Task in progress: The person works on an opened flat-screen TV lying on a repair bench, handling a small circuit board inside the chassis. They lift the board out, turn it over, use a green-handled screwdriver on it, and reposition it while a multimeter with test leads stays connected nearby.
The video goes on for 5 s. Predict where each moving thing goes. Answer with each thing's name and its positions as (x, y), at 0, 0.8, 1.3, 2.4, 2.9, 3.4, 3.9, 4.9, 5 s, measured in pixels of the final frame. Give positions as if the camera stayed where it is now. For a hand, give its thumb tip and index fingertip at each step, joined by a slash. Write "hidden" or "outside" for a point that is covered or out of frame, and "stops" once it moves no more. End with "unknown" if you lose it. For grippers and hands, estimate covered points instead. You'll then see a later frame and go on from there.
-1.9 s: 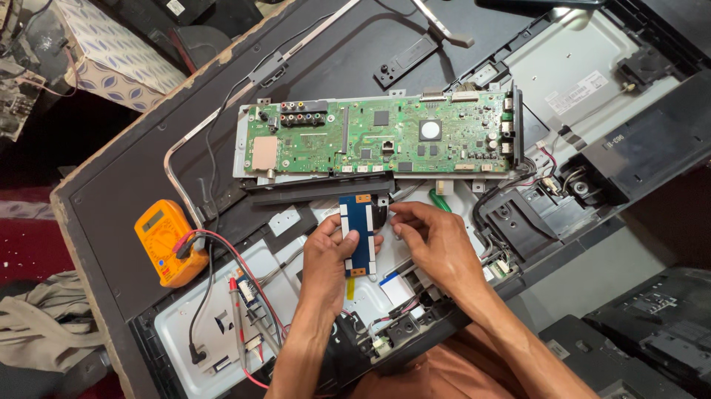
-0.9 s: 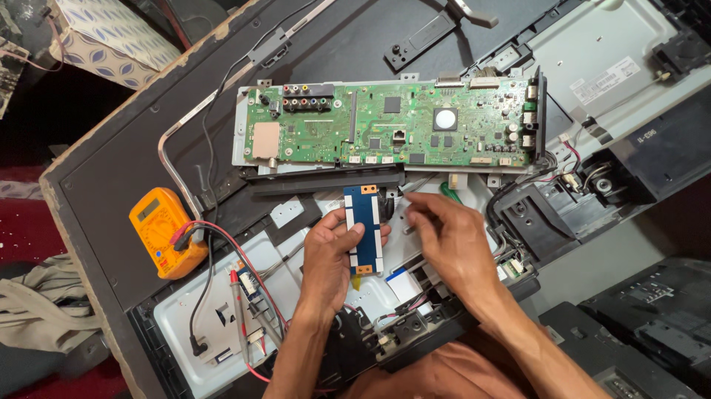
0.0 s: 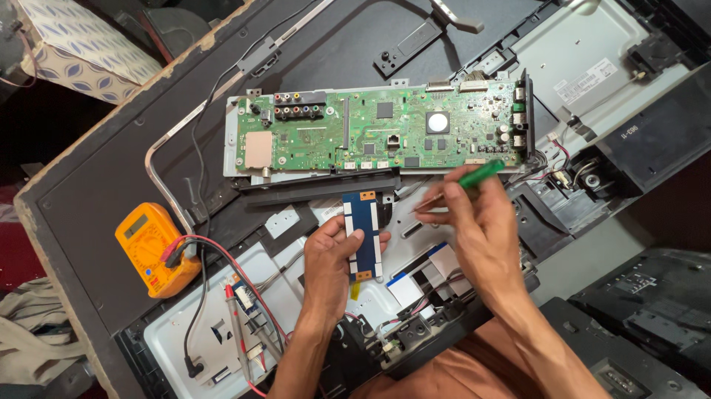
green-handled screwdriver: (467, 183) (427, 180) (426, 181) (424, 181) stops
right hand: (448, 182)/(444, 174) (400, 189)/(424, 178) (400, 188)/(420, 178) (398, 189)/(418, 174) (398, 191)/(413, 177) stops

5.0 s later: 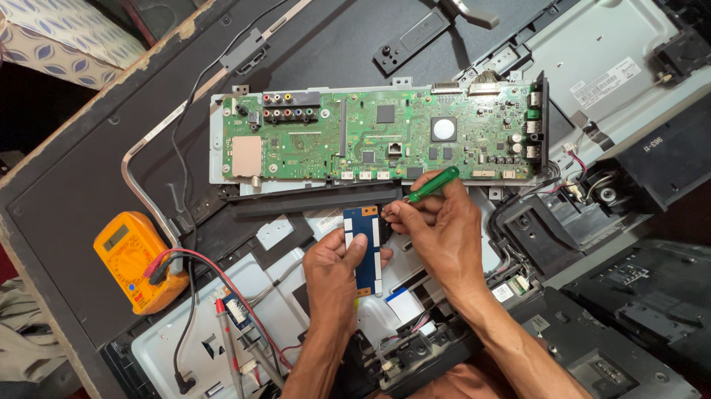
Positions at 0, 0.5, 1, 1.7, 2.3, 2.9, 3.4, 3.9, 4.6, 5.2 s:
green-handled screwdriver: (423, 191) (422, 194) (424, 206) (419, 211) (420, 213) (417, 216) (414, 222) (437, 212) (433, 237) (440, 240)
left hand: (363, 236)/(373, 228) (364, 237)/(369, 227) (362, 239)/(363, 227) (364, 239)/(364, 224) (367, 245)/(367, 226) (371, 246)/(369, 229) (371, 247)/(367, 232) (366, 246)/(366, 232) (361, 243)/(365, 228) (362, 242)/(357, 223)
right hand: (398, 204)/(415, 188) (396, 204)/(413, 189) (396, 209)/(419, 200) (390, 212)/(412, 208) (390, 216)/(404, 212) (389, 221)/(393, 218) (388, 224)/(390, 221) (405, 217)/(410, 212) (407, 242)/(407, 238) (411, 240)/(414, 237)

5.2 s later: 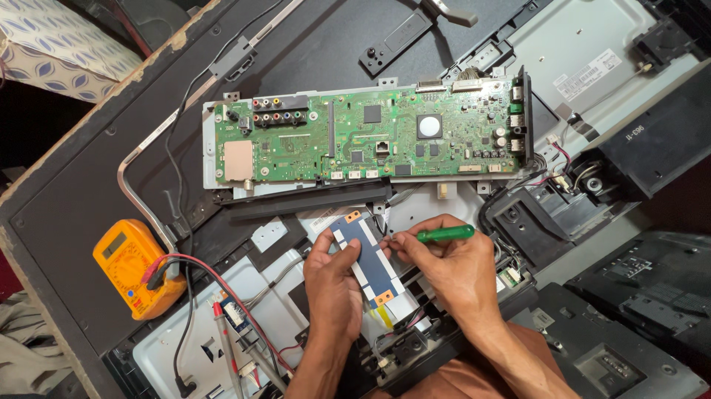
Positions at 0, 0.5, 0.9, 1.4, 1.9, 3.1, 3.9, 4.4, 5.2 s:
small blue circuit board: (367, 258) (368, 258) (367, 259) (368, 258) (370, 259) (366, 258) (365, 258) (365, 257) (408, 250)
green-handled screwdriver: (433, 236) (436, 237) (432, 238) (430, 244) (431, 247) (432, 239) (432, 239) (439, 232) (433, 216)
left hand: (357, 242)/(351, 223) (355, 243)/(340, 216) (355, 243)/(336, 215) (360, 243)/(340, 215) (360, 245)/(340, 217) (359, 245)/(340, 217) (358, 244)/(338, 217) (361, 246)/(340, 216) (399, 276)/(406, 245)
right hand: (405, 237)/(408, 235) (404, 237)/(409, 235) (399, 240)/(405, 237) (398, 242)/(404, 240) (399, 245)/(402, 244) (400, 238)/(404, 239) (399, 237)/(403, 240) (407, 230)/(414, 227) (439, 240)/(445, 228)

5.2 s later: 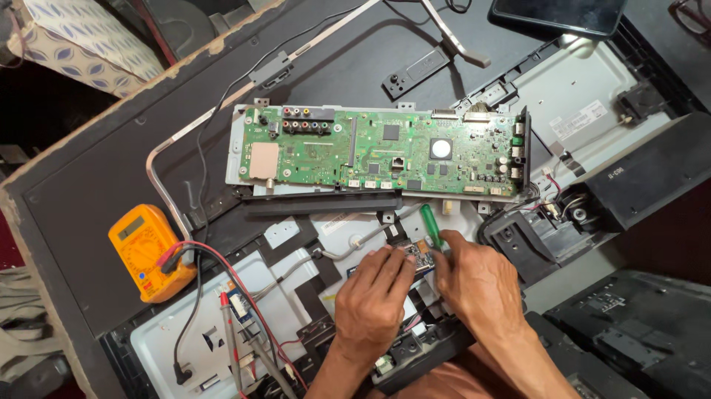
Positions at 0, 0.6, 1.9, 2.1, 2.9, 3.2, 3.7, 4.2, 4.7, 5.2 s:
left hand: (399, 283)/(409, 255) (408, 289)/(398, 266) (399, 233)/(414, 241) (408, 232)/(421, 241) (413, 227)/(417, 236) (413, 227)/(418, 236) (388, 239)/(401, 214) (408, 237)/(425, 228) (407, 235)/(406, 237) (411, 246)/(405, 247)
right hand: (437, 254)/(443, 243) (431, 253)/(435, 227) (441, 243)/(441, 225) (440, 244)/(441, 226) (434, 237)/(434, 231) (436, 237)/(433, 233) (432, 234)/(429, 229) (437, 234)/(430, 230) (436, 234)/(431, 232) (431, 237)/(429, 233)

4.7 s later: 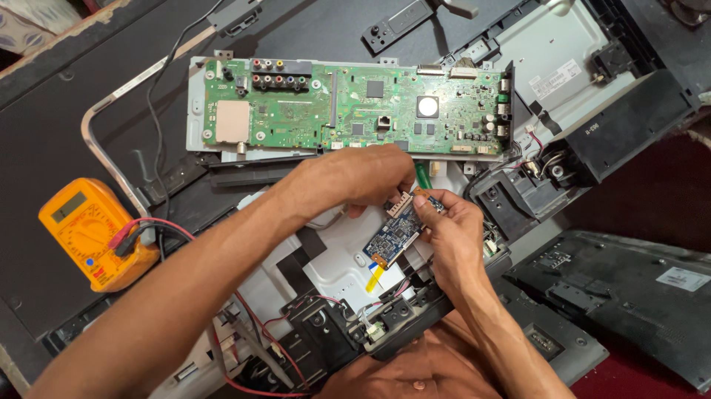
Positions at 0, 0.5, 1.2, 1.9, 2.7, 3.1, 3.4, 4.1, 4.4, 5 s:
small blue circuit board: (400, 229) (397, 233) (394, 239) stops
long black plastic trim strip: (283, 172) (283, 172) (283, 172) (283, 172) (304, 174) stops
left hand: (391, 200)/(389, 202) (395, 212)/(388, 213) (390, 210)/(385, 200) (396, 212)/(387, 202) (385, 219)/(406, 206) (382, 221)/(405, 207) (383, 224)/(407, 208) (388, 229)/(402, 212) (390, 230)/(400, 213) (386, 228)/(406, 205)
right hand: (418, 199)/(413, 198) (413, 202)/(410, 199) (413, 211)/(410, 208) (411, 211)/(410, 206) (412, 216)/(412, 210) (411, 224)/(412, 214) (408, 225)/(410, 218) (407, 226)/(410, 219) (409, 227)/(413, 217) (413, 226)/(411, 218)

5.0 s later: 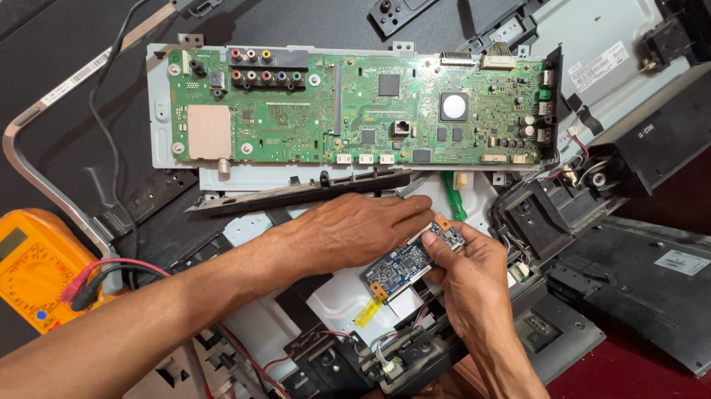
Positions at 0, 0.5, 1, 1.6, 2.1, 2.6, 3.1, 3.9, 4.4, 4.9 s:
left hand: (400, 244)/(422, 216) (394, 244)/(413, 226) (387, 249)/(414, 230) (396, 243)/(423, 215) (403, 247)/(418, 222) (400, 248)/(417, 222) (399, 240)/(425, 209) (408, 240)/(424, 219) (396, 235)/(420, 212) (390, 237)/(419, 219)

